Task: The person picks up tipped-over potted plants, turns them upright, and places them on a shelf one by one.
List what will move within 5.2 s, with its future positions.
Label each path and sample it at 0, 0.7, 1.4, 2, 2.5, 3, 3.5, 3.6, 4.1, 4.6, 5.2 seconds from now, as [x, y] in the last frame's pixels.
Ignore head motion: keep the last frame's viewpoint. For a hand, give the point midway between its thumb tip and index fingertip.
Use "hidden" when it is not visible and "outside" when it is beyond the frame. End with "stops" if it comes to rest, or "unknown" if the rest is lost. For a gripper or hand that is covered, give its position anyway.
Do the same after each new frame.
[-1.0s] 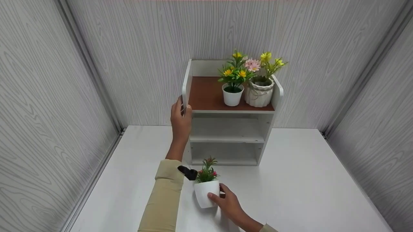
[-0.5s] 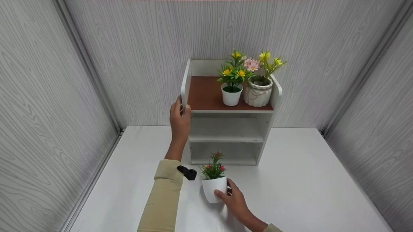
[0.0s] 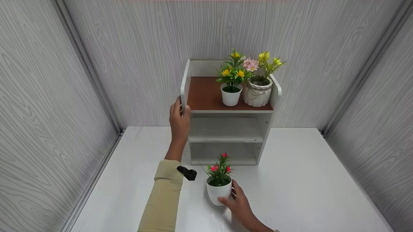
white pot with red flowers: [219, 186] [222, 187] [223, 186] [223, 187] [222, 187] [224, 186] [224, 181] [225, 178] [224, 156] [218, 135] [209, 113]
right hand: [222, 184] [223, 184] [225, 183] [224, 184] [224, 183] [225, 183] [226, 177] [227, 175] [226, 155] [219, 133] [212, 111]

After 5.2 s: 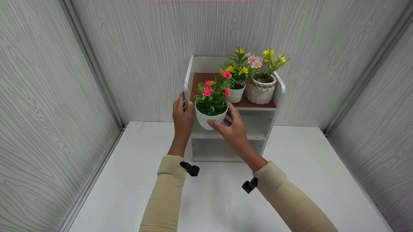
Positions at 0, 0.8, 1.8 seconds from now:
white pot with red flowers: [212, 109] [205, 91] [204, 85]
right hand: [215, 107] [208, 90] [206, 82]

